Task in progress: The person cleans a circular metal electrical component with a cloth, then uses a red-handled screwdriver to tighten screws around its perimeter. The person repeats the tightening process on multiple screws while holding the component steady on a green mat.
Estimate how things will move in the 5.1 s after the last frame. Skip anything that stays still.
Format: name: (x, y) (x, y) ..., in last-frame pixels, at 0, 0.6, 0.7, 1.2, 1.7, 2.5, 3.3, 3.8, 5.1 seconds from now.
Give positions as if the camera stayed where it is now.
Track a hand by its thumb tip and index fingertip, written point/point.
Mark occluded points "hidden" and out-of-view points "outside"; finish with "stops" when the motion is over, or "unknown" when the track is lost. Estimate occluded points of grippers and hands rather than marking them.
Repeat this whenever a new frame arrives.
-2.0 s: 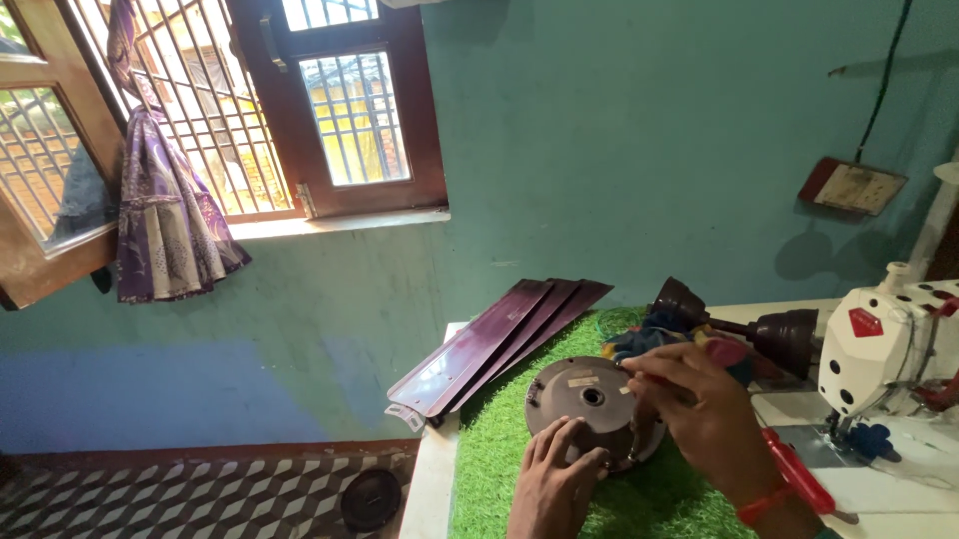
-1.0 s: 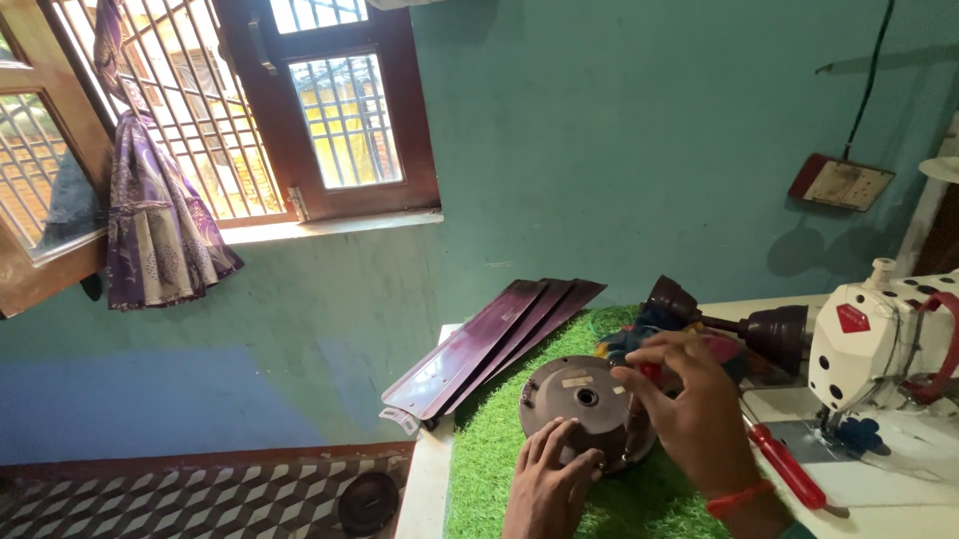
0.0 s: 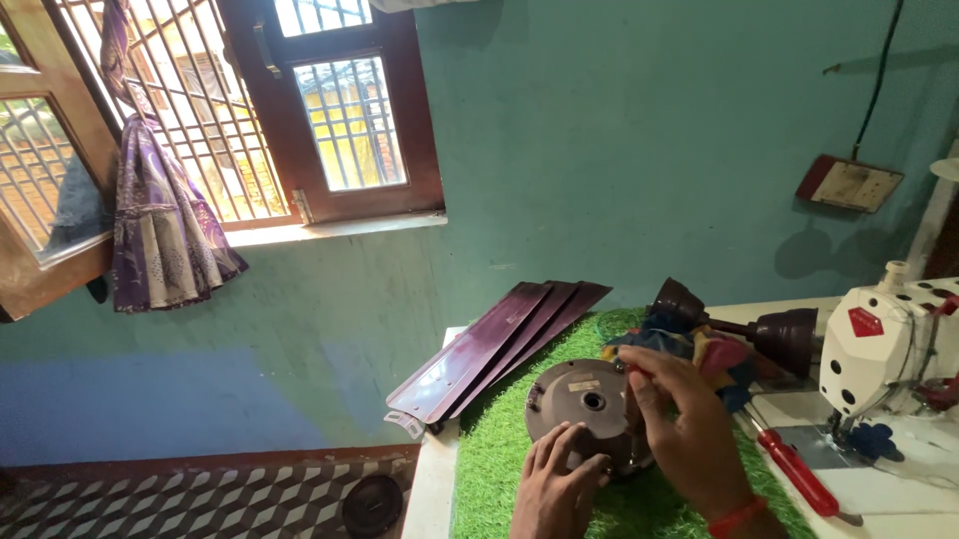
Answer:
screwdriver with dark red handle: (634, 398) (664, 411) (660, 410) (638, 399) (640, 397) (643, 399) (662, 411) (673, 400) (634, 421)
left hand: (605, 478)/(604, 465) (601, 476)/(604, 464) (595, 474)/(604, 463) (600, 475)/(603, 463) (600, 477)/(601, 464) (607, 482)/(578, 432) stops
right hand: (636, 380)/(626, 357) (636, 385)/(641, 368) (640, 377)/(642, 363) (641, 367)/(638, 347) (611, 382)/(631, 369) (628, 379)/(623, 358) (662, 382)/(664, 367) (659, 384)/(669, 350) (624, 395)/(616, 365)

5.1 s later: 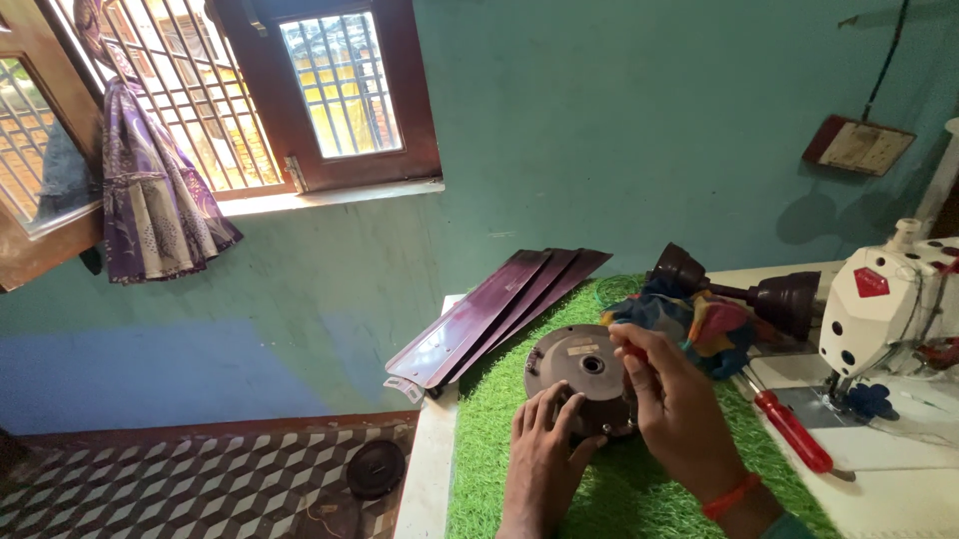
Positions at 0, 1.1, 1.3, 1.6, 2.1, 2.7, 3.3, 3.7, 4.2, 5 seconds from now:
screwdriver with dark red handle: (629, 380) (709, 417) stops
left hand: (601, 442)/(575, 391) (604, 440)/(592, 403) (603, 433)/(603, 412) (602, 425)/(610, 409) (605, 436)/(606, 423) (603, 431)/(603, 414) (610, 434)/(599, 422) (609, 435)/(596, 422) (603, 433)/(605, 416) (607, 435)/(607, 421)
right hand: (621, 358)/(612, 328) (680, 455)/(679, 433) (662, 431)/(664, 422) (621, 425)/(627, 409) (627, 425)/(630, 406) (631, 424)/(637, 404) (634, 428)/(629, 419) stops

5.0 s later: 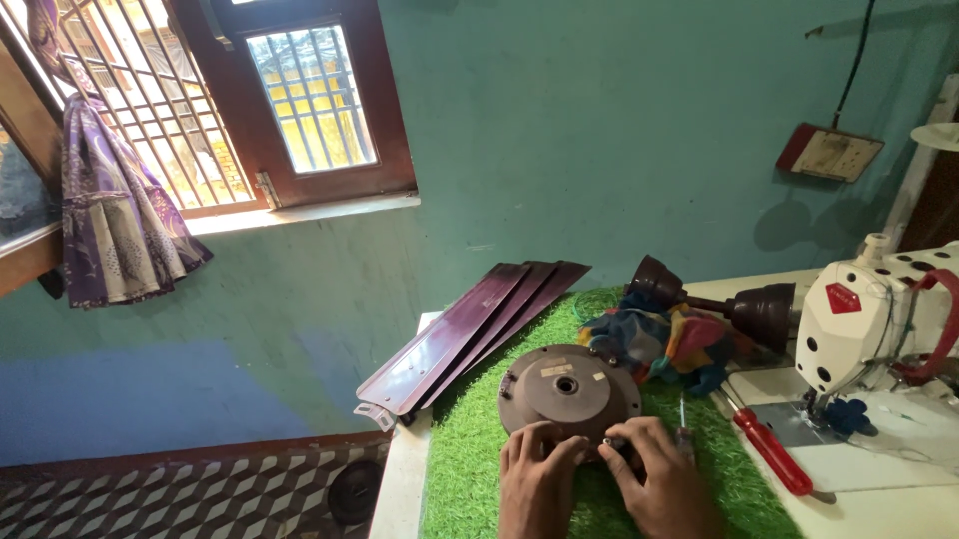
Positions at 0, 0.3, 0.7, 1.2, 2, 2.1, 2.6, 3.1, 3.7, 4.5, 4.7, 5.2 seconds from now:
left hand: (583, 456)/(582, 441) (586, 455)/(578, 433) (585, 454)/(575, 441) (584, 454)/(575, 442) (584, 462)/(574, 440) (584, 461)/(574, 441) (584, 465)/(575, 447) (582, 459)/(584, 447) (594, 464)/(593, 451) (592, 467)/(592, 452) (581, 456)/(582, 446) (560, 446)/(560, 434)
right hand: (604, 450)/(610, 431) (607, 450)/(612, 420) (610, 446)/(607, 425) (610, 445)/(610, 430) (614, 443)/(616, 433) (614, 441)/(615, 431) (614, 446)/(618, 435) (613, 442)/(617, 433) (612, 444)/(609, 439) (606, 449)/(601, 448) (613, 448)/(608, 446) (611, 446)/(610, 440)

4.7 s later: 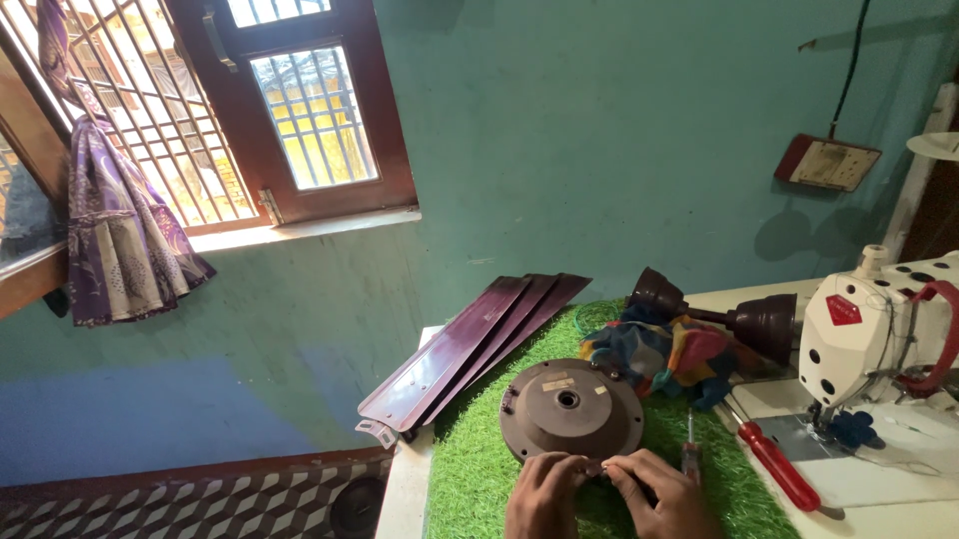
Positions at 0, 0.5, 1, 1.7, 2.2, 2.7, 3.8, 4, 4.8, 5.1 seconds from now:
screwdriver with dark red handle: (691, 461) (691, 461) (691, 461) (691, 461) (691, 461) (691, 461) (691, 461) (691, 461) (677, 484) (678, 462)
small metal screw: (587, 470) (569, 461) (534, 453) (402, 502) (409, 506) (410, 493) hidden hidden hidden hidden
small metal screw: (605, 467) (611, 459) (612, 455) (420, 473) (417, 492) (457, 474) hidden hidden hidden hidden
left hand: (584, 476)/(585, 465) (562, 465)/(563, 453) (531, 458)/(532, 445) (401, 506)/(394, 486) (403, 505)/(400, 491) (407, 497)/(402, 476) (775, 435)/(780, 423) (759, 431)/(770, 417) (519, 444)/(474, 413) (501, 434)/(476, 418)
right hand: (616, 467)/(611, 465) (615, 465)/(613, 458) (628, 466)/(616, 455) (420, 476)/(420, 471) (417, 497)/(416, 488) (458, 479)/(457, 463) (801, 457)/(799, 442) (805, 458)/(801, 445) (651, 475)/(666, 450) (680, 476)/(669, 458)

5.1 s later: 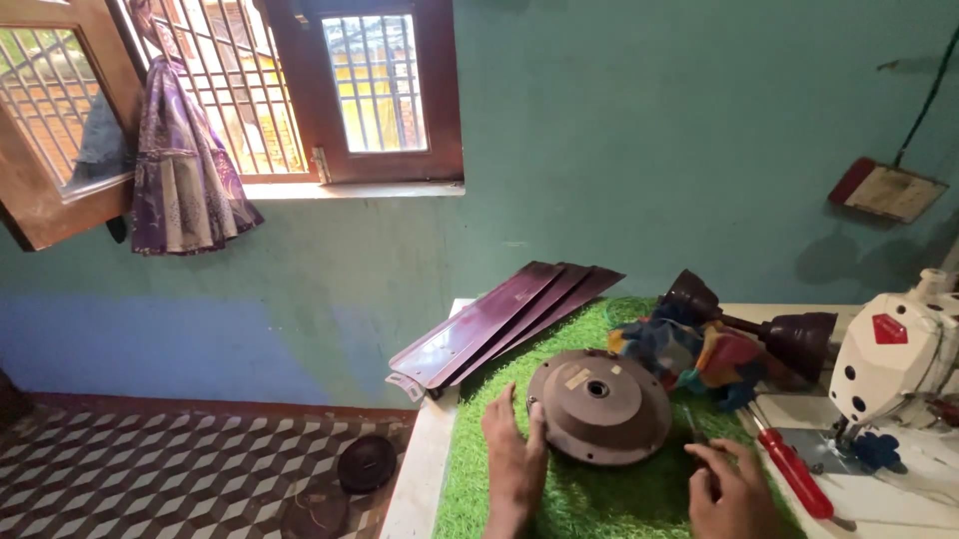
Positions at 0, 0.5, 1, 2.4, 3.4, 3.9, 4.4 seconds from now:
screwdriver with dark red handle: (704, 458) (735, 445) (668, 399) (641, 389) (639, 395) (664, 395) (643, 398)
left hand: (533, 406)/(509, 388) (532, 407)/(509, 392) (551, 421)/(517, 384) (558, 419)/(539, 386) (559, 427)/(540, 388) (553, 430)/(538, 394) (552, 428)/(536, 395)
right hand: (702, 474)/(693, 455) (725, 462)/(740, 441) (658, 393)/(681, 354) (639, 368)/(628, 333) (645, 375)/(646, 368) (640, 383)/(675, 367) (617, 390)/(649, 381)

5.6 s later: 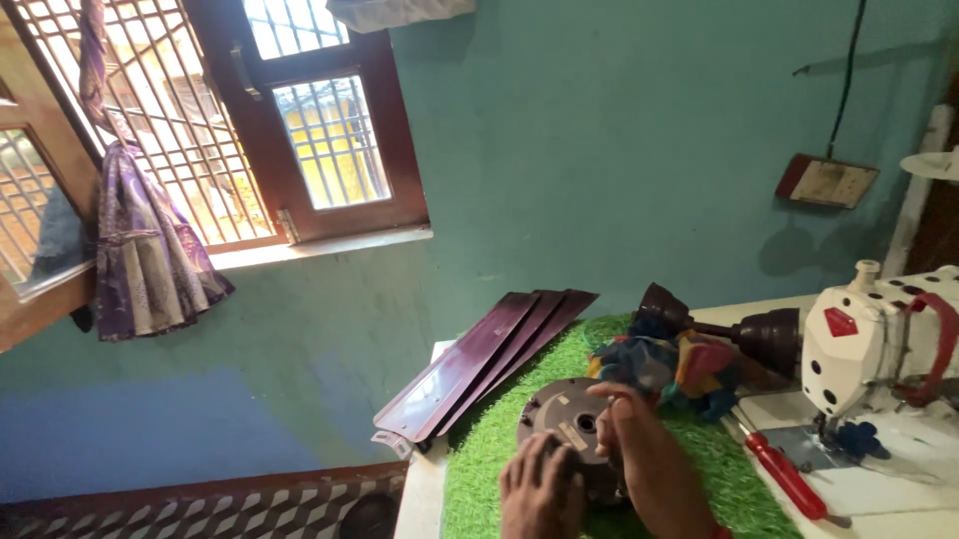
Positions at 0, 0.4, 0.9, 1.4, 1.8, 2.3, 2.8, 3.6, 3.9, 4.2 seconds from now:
screwdriver with dark red handle: (607, 431) (590, 425) (608, 405) (604, 412) (599, 424) (580, 428) (585, 427) (591, 431) (507, 500) outside
left hand: (574, 471)/(558, 438) (579, 483)/(576, 470) (550, 463)/(544, 458) (550, 464)/(544, 460) (550, 463)/(544, 461) (549, 467)/(544, 461) stops
right hand: (618, 395)/(590, 389) (557, 425)/(565, 384) (584, 402)/(597, 358) (580, 412)/(594, 363) (584, 412)/(578, 372) (577, 412)/(568, 390) (587, 402)/(571, 382) (608, 416)/(589, 395) (581, 475)/(582, 464) (573, 510)/(580, 496)

